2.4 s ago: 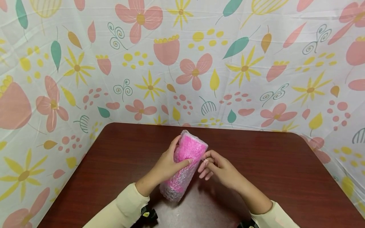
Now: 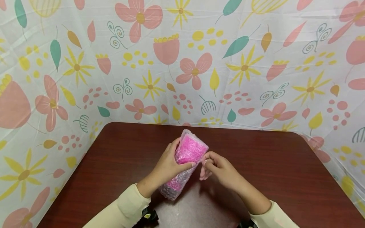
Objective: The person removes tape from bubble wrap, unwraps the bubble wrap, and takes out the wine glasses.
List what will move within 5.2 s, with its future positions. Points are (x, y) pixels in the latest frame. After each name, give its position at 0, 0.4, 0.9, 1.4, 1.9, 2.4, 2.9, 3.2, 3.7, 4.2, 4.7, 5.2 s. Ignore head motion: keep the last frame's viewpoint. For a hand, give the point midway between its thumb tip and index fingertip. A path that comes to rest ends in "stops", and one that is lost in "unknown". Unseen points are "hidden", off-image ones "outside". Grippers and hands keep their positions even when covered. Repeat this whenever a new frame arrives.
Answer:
pink wine glass in bubble wrap: (183, 165) (184, 166) (185, 166) (183, 163) (183, 163) (183, 162) (186, 161) (187, 161) (190, 160) (186, 163) (185, 161) (184, 159)

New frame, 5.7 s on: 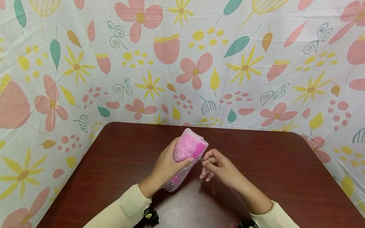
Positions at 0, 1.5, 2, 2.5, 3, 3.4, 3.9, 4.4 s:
pink wine glass in bubble wrap: (185, 160) (186, 160) (187, 162) (187, 163) (184, 169) (183, 169) stops
strip of clear tape: (202, 161) (199, 163) (202, 164) (203, 164) (200, 167) stops
right hand: (209, 162) (206, 164) (206, 164) (207, 165) (206, 170) stops

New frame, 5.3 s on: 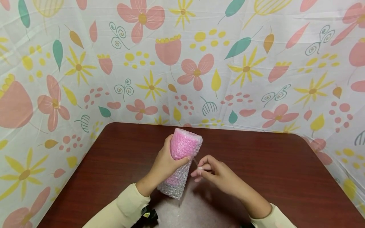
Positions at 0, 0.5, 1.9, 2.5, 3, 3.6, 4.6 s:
pink wine glass in bubble wrap: (180, 163) (181, 164) (185, 168) (183, 166) (183, 168) (189, 174) (197, 177)
left hand: (189, 145) (190, 146) (195, 152) (192, 149) (192, 148) (197, 156) (203, 163)
right hand: (204, 171) (204, 169) (204, 169) (205, 166) (206, 167) (207, 164) (204, 157)

